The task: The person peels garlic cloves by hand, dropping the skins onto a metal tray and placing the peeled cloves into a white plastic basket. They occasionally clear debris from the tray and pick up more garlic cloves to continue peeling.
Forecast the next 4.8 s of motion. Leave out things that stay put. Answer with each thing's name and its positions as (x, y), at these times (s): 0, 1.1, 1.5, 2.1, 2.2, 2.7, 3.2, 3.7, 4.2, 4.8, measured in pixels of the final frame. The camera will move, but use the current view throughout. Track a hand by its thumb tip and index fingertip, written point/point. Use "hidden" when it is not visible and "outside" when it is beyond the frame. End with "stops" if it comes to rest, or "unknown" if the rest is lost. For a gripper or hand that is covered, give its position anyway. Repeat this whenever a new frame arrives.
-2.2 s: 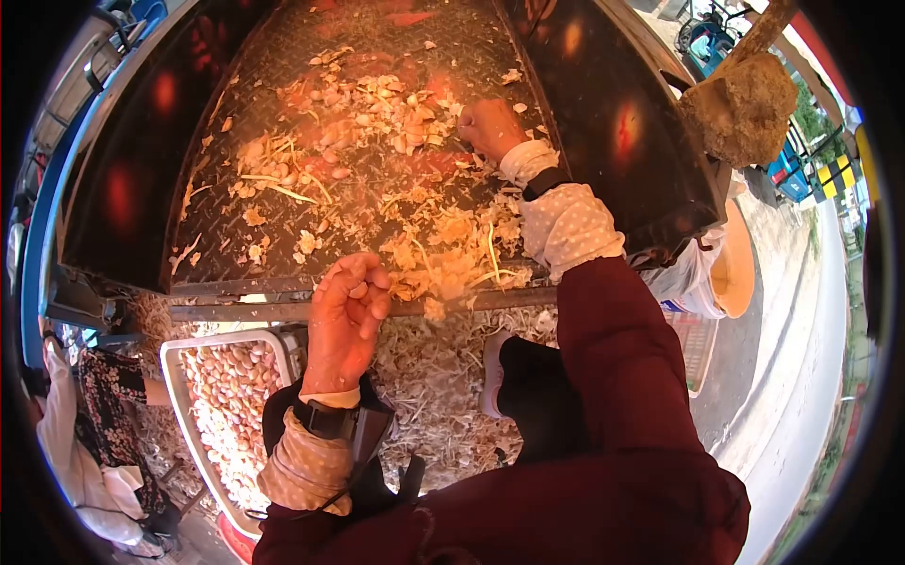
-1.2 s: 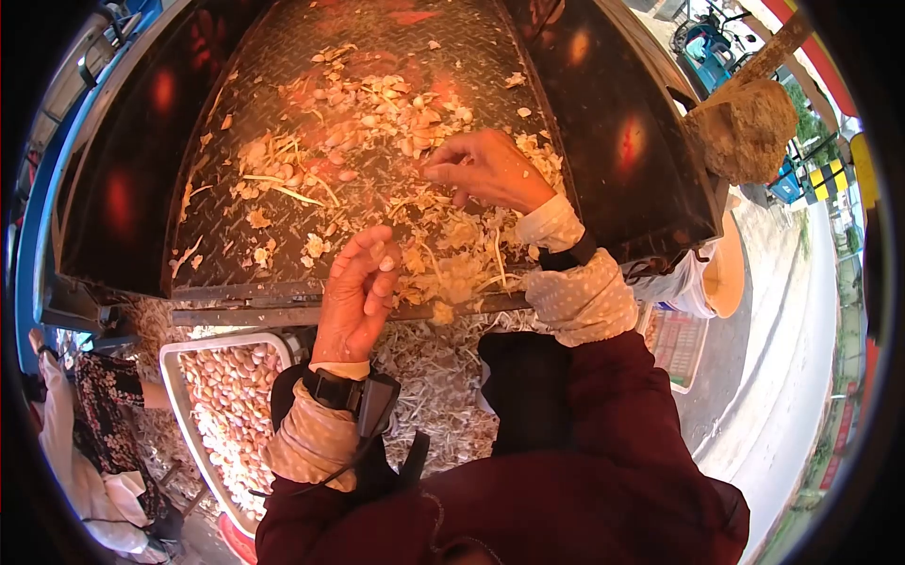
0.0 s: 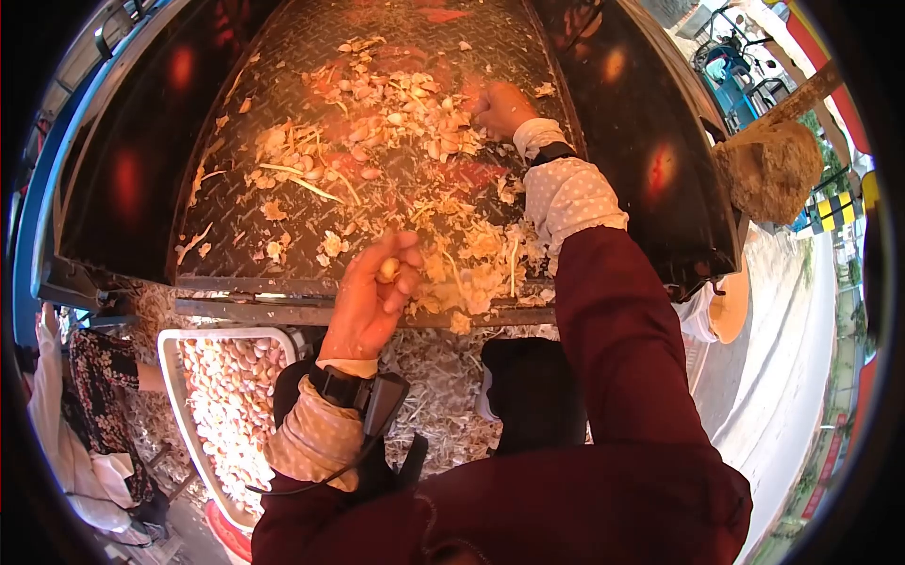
yellowish garlic clove: (390, 267) (389, 259) (381, 257) (369, 258) (367, 259) (357, 260) (359, 264) (362, 269) (366, 274) (377, 292)
garlic clove with papery skin: hidden hidden hidden hidden hidden (359, 136) (343, 189) (373, 243) (376, 241) (386, 236)
left hand: (383, 236)/(409, 239) (375, 232)/(398, 240) (370, 231)/(390, 237) (364, 231)/(376, 215) (364, 227)/(373, 209) (349, 234)/(365, 223) (328, 226)/(341, 207) (379, 248)/(384, 231) (359, 240)/(371, 232) (371, 249)/(386, 231)
right hand: (481, 117)/(484, 116) (449, 137)/(444, 127) (439, 160)/(420, 135) (418, 159)/(418, 153) (401, 186)/(399, 177) (355, 146)/(359, 131) (342, 188)/(331, 185) (387, 261)/(362, 243) (392, 240)/(387, 238) (405, 226)/(396, 215)

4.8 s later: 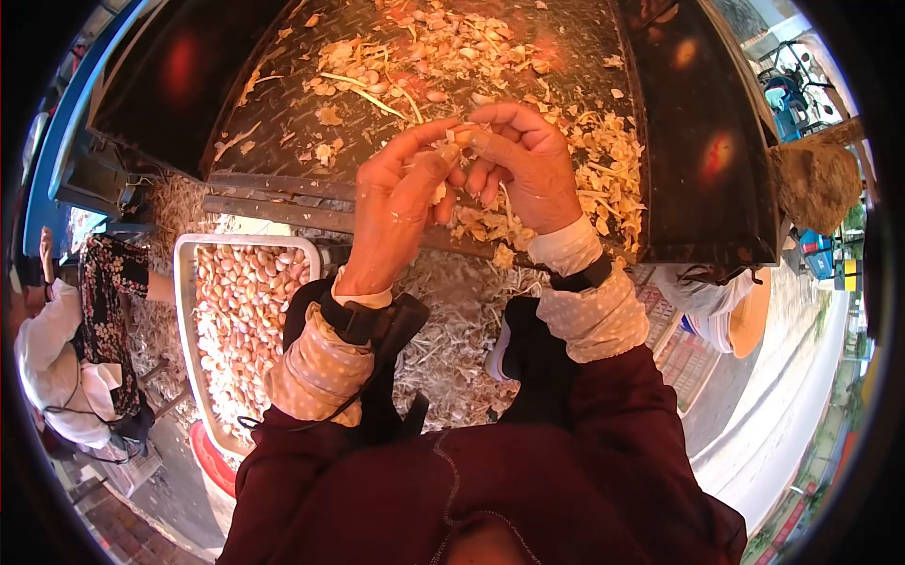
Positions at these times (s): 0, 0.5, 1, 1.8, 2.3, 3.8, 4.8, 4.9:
yellowish garlic clove: (438, 194) hidden hidden (429, 228) hidden hidden hidden hidden
garlic clove with papery skin: (460, 138) (590, 310) (539, 239) (493, 182) hidden hidden hidden hidden
left hand: (444, 145)/(458, 137) (531, 336)/(567, 300) (528, 361)/(544, 300) (453, 179)/(460, 171) (204, 283)/(226, 281) (428, 125)/(447, 126) (430, 164)/(453, 165) (430, 149)/(456, 150)
right hand: (483, 131)/(472, 122) (614, 346)/(584, 239) (663, 379)/(654, 348) (464, 192)/(444, 175) (234, 329)/(227, 302) (483, 131)/(458, 118) (468, 128)/(453, 137) (462, 120)/(455, 137)

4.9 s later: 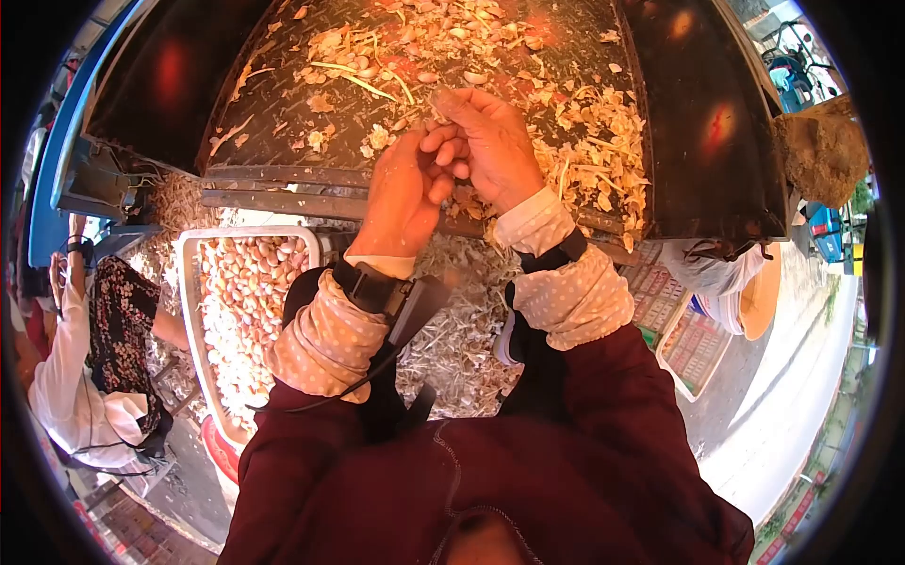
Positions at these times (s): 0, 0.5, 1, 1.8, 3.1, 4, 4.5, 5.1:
garlic clove with tan skin: (436, 119) (451, 122) (452, 180) hidden hidden hidden hidden hidden
garlic clove with loose skin: hidden hidden hidden hidden hidden (456, 318) (454, 382) outside
left hand: (419, 128)/(447, 128) (434, 138)/(443, 116) (441, 218)/(441, 170) (247, 336)/(240, 315) (397, 290)/(408, 275) (435, 318)/(449, 294) (447, 382)/(462, 341) outside
right hand: (448, 95)/(442, 113) (477, 104)/(452, 101) (494, 152)/(454, 147) (498, 327)/(496, 317) (480, 347)/(480, 338) (461, 341)/(438, 295) (480, 399)/(452, 365) outside

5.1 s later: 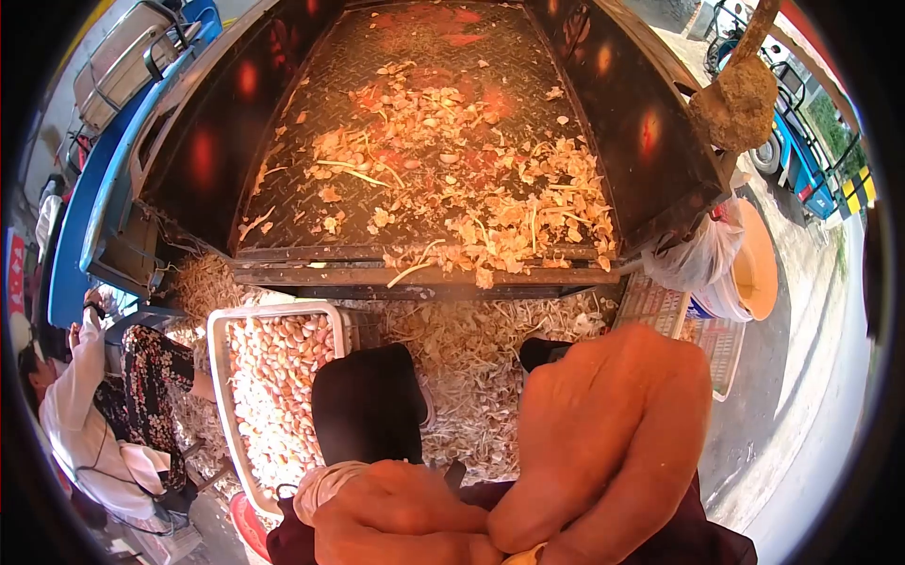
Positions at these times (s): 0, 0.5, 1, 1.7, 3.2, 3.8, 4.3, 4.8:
garlic clove with loose skin: (523, 557) (430, 314) (403, 232) (384, 217) (371, 214) (375, 211) (374, 209) (367, 208)
long pale garlic clove: hidden hidden hidden hidden (366, 165) (335, 157) (354, 206) (363, 231)
left hand: outside/(463, 546) (520, 548)/(518, 489) (393, 209)/(411, 216) (370, 196)/(393, 201) (355, 197)/(372, 199) (365, 198)/(378, 194) (357, 190)/(380, 191) (347, 192)/(369, 190)
right hand: (617, 560)/outside (584, 519)/(551, 508) (442, 151)/(448, 136) (397, 157)/(392, 142) (376, 168)/(376, 160) (338, 151)/(330, 128) (325, 169)/(333, 172) (358, 152)/(351, 147)

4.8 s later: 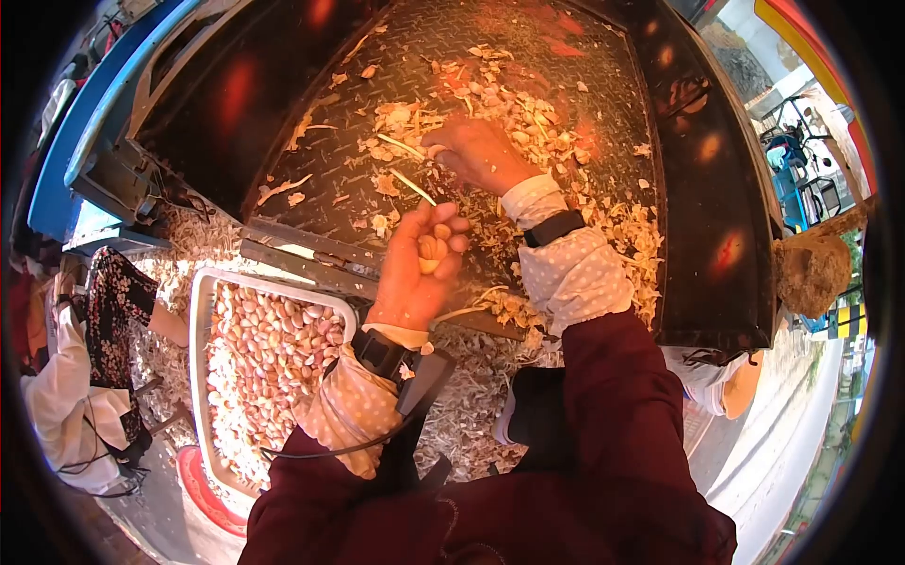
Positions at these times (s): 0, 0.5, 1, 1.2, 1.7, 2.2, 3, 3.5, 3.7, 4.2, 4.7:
garlic clove with loose skin: (441, 232) (451, 234) (461, 237) (461, 235) (475, 234) (474, 229) (478, 231) (478, 234) (480, 234) hidden hidden
long pale garlic clove: (428, 258) (435, 261) (444, 266) (444, 264) (454, 255) (457, 249) (461, 254) (462, 254) (463, 254) (484, 274) (478, 261)
plump garlic clove: hidden hidden hidden hidden hidden hidden (676, 316) (579, 283) (556, 276) (518, 264) (497, 247)
left hand: (421, 203)/(450, 210) (422, 207)/(448, 215) (447, 209)/(470, 217) (448, 207)/(469, 215) (456, 206)/(481, 214) (458, 203)/(481, 212) (472, 212)/(488, 218) (472, 214)/(489, 217) (474, 216)/(491, 217) (481, 214)/(516, 229) (486, 219)/(509, 228)
right hand: (442, 151)/(436, 142) (445, 201)/(446, 193) (522, 135)/(522, 137) (523, 158)/(532, 162) (545, 136)/(549, 125) (533, 152)/(538, 152) (694, 291)/(658, 286) (725, 532)/(707, 534) unknown

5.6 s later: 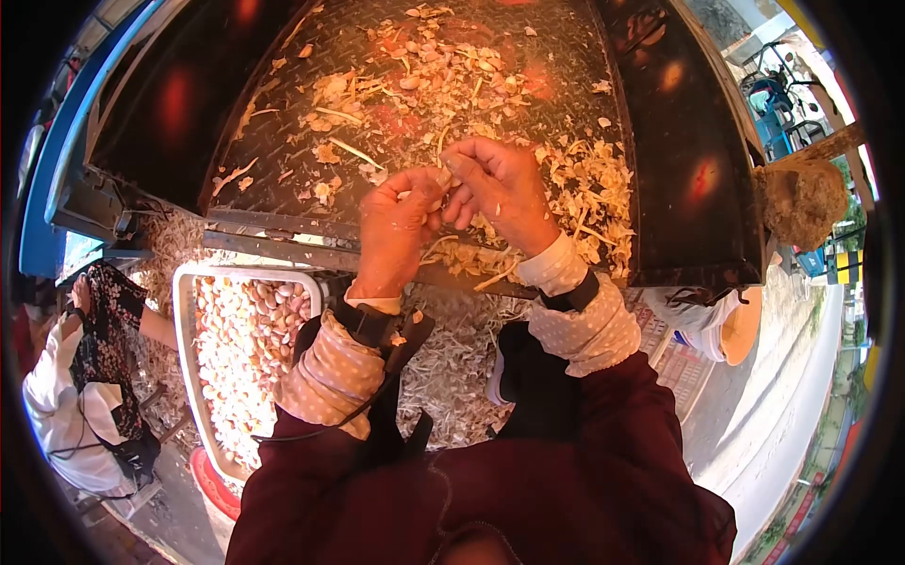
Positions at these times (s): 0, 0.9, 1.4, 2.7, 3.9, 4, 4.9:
plump garlic clove: hidden (432, 213) (335, 259) hidden hidden hidden hidden
garlic clove with papery skin: (447, 177) (451, 183) (488, 174) hidden (198, 394) (201, 379) hidden
left hand: (434, 175)/(444, 178) (429, 186)/(440, 178) (329, 229)/(347, 216) outside (190, 401)/(198, 398) (181, 393)/(189, 387) (225, 353)/(229, 348)
right hand: (452, 161)/(445, 168) (467, 165)/(451, 166) (506, 157)/(484, 150) outside (203, 403)/(188, 383) (201, 422)/(188, 389) (514, 91)/(515, 93)

